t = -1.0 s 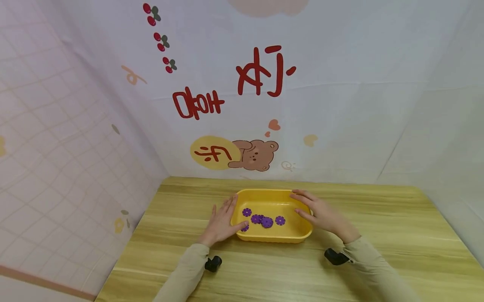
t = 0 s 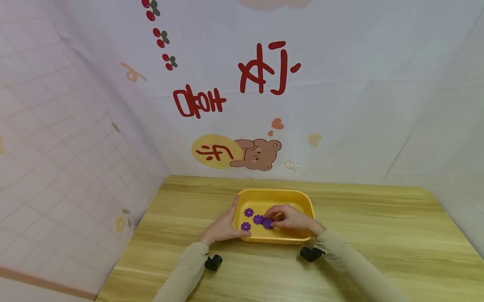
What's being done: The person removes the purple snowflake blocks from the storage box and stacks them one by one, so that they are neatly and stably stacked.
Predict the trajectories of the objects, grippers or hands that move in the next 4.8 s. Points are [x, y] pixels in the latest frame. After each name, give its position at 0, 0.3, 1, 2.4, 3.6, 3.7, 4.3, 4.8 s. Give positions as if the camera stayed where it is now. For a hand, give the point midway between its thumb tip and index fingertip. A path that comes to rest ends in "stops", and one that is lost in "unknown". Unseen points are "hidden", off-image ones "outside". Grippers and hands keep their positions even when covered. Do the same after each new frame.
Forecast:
purple snowflake block: [268, 223] [269, 224] [269, 222] [269, 215] [313, 205] [316, 204] [330, 210] [334, 215]
right hand: [269, 223] [269, 225] [267, 226] [269, 218] [313, 207] [317, 207] [331, 212] [335, 216]

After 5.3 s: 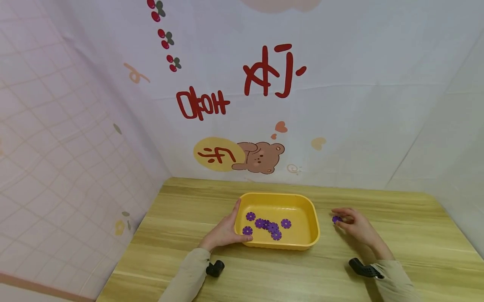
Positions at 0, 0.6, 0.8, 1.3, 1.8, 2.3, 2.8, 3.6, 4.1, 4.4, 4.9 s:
purple snowflake block: [259, 223] [259, 223] [259, 223] [259, 223] [259, 223] [259, 223] [259, 223] [260, 222] [264, 217] [267, 213] [275, 211]
right hand: [336, 218] [329, 205] [320, 202] [300, 202] [281, 209] [266, 217] [261, 224] [260, 224] [264, 219] [268, 216] [276, 214]

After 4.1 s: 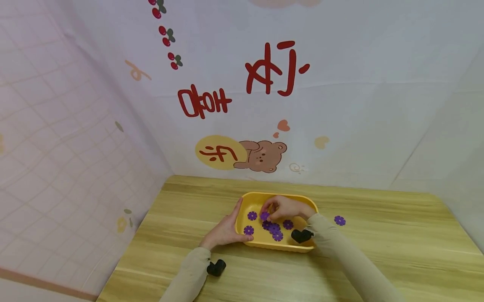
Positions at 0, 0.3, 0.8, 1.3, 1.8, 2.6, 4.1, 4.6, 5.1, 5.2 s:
purple snowflake block: [265, 216] [269, 213] [277, 211] [286, 214] [295, 213] [315, 211] [340, 220] stops
right hand: [265, 218] [270, 215] [278, 213] [288, 216] [296, 215] [318, 213] [344, 222] stops

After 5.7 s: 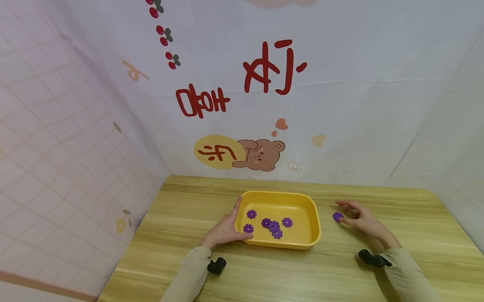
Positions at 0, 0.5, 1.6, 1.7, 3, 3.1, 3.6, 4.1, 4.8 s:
right hand: [340, 211] [329, 205] [284, 219] [282, 220] [274, 230] [273, 230] [271, 229] [265, 230] [264, 228]

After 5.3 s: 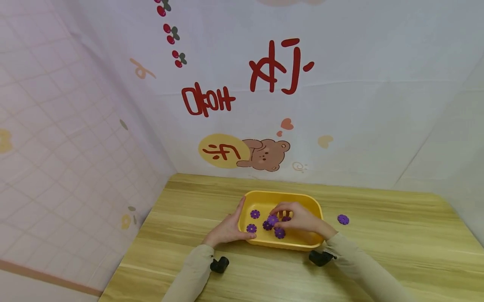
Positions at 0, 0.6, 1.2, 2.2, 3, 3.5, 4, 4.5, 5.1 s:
purple snowflake block: [273, 220] [289, 216] [307, 212] [336, 210] [344, 217] stops
right hand: [273, 223] [290, 219] [310, 215] [339, 213] [347, 219] [346, 221] [346, 220] [346, 220] [339, 211]

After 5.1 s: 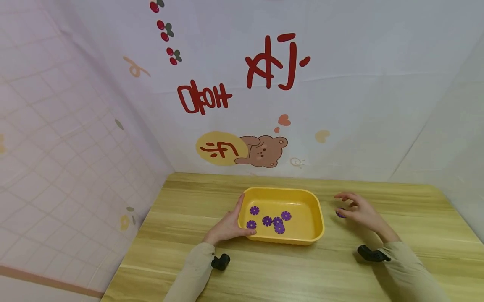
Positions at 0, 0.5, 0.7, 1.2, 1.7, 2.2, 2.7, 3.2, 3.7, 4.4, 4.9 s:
purple snowflake block: [280, 228] [280, 228] [280, 228] [280, 228] [279, 228] [279, 226] [280, 222] [286, 212] [296, 204] [324, 203] [340, 208]
right hand: [337, 205] [315, 205] [306, 210] [290, 219] [279, 233] [278, 231] [279, 226] [285, 214] [296, 208] [325, 205] [342, 209]

